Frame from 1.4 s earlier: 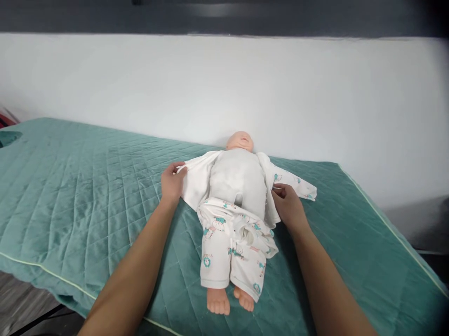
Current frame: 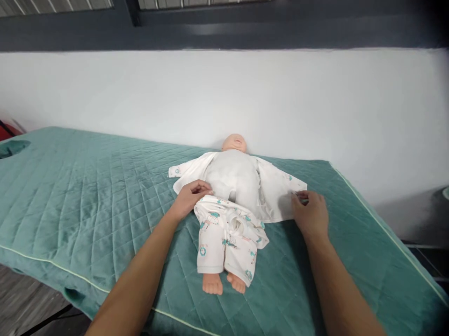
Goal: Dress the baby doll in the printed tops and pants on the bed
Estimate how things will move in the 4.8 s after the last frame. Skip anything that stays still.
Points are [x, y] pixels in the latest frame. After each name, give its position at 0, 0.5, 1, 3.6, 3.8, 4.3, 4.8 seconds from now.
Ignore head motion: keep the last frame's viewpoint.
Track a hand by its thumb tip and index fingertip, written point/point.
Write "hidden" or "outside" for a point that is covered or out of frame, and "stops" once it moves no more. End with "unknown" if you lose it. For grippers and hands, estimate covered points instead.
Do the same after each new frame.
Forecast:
white printed baby pants: [228, 235] [226, 244] [226, 239] [228, 223] [229, 221] [234, 222] [234, 224]
left hand: [213, 191]/[210, 192] [212, 222]/[214, 214] [215, 199]/[211, 199] [215, 199]/[219, 193] [216, 195]/[220, 189] [217, 193]/[222, 186] [210, 191]/[214, 188]
right hand: [294, 194]/[296, 194] [240, 220]/[241, 224] [242, 224]/[246, 225] [248, 199]/[250, 195] [247, 201]/[250, 191] [252, 196]/[254, 194] [260, 188]/[263, 186]

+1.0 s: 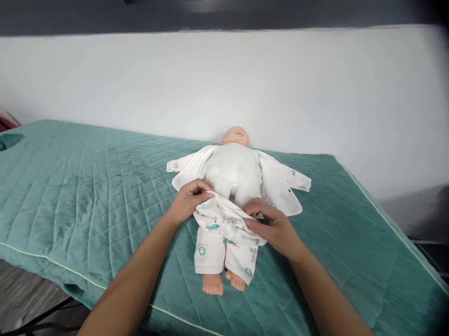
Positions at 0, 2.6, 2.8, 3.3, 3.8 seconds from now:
white printed baby pants: [226, 235] [228, 219] [228, 217] [234, 217] [234, 219]
left hand: [214, 194]/[210, 194] [214, 194]/[219, 189] [216, 191]/[219, 184] [217, 188]/[221, 181] [210, 186]/[213, 183]
right hand: [243, 221]/[246, 222] [249, 194]/[251, 190] [247, 196]/[251, 186] [253, 191]/[256, 189] [262, 183]/[265, 181]

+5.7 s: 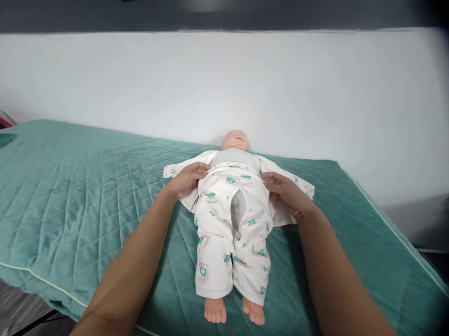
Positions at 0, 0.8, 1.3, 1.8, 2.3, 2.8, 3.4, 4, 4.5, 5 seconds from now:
left hand: [210, 175]/[210, 169] [208, 182]/[208, 173] [206, 176]/[207, 169] [210, 183]/[213, 179] [206, 182]/[210, 185] unknown
right hand: [262, 183]/[262, 177] [263, 196]/[259, 189] [261, 191]/[265, 193] [255, 190]/[258, 191] [257, 187]/[258, 184] [256, 188]/[260, 188] [256, 185]/[252, 177] [253, 184]/[250, 179] [262, 174]/[263, 171] [251, 178]/[253, 176]

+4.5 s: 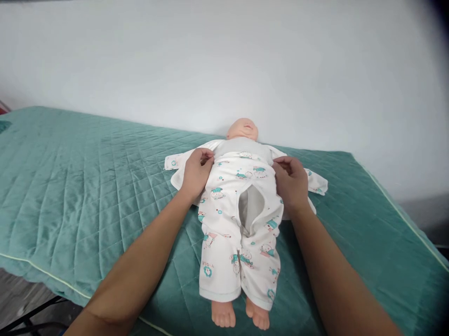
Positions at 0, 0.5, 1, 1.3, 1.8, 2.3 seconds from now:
left hand: [213, 160]/[214, 156] [228, 165]/[224, 164] [227, 147]/[222, 149] [227, 144]/[224, 146] [229, 140]/[226, 144] [229, 142]/[235, 142]
right hand: [273, 165]/[274, 162] [260, 170]/[263, 168] [258, 155]/[260, 161] [256, 146]/[262, 153] [254, 144]/[258, 151] [254, 144]/[255, 146]

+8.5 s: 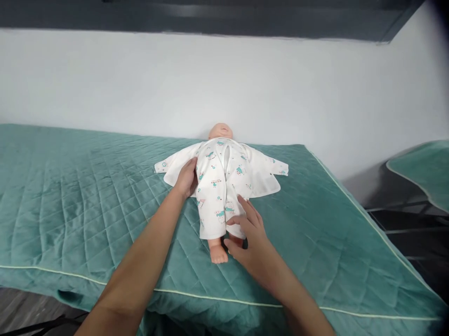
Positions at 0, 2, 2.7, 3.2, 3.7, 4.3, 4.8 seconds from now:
white printed baby pants: [223, 187] [221, 195] [222, 194] [223, 199] [224, 198] [225, 193] [227, 194]
right hand: [230, 236]/[228, 226] [225, 255]/[218, 251] [243, 236]/[240, 228] [260, 258]/[252, 260] [246, 249]/[245, 239] [244, 239]/[247, 230] [252, 248]/[251, 242]

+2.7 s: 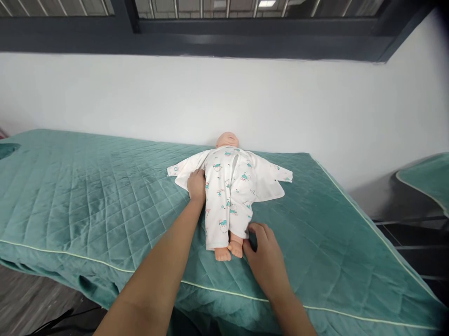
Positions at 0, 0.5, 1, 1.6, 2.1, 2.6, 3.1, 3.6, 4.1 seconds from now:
right hand: [248, 235]/[245, 228] [264, 252]/[256, 253] [250, 248]/[250, 239] [248, 239]/[251, 230] [256, 247]/[255, 241] [248, 243]/[248, 234] [258, 260]/[257, 246] [242, 263]/[239, 250] [230, 249]/[225, 249]

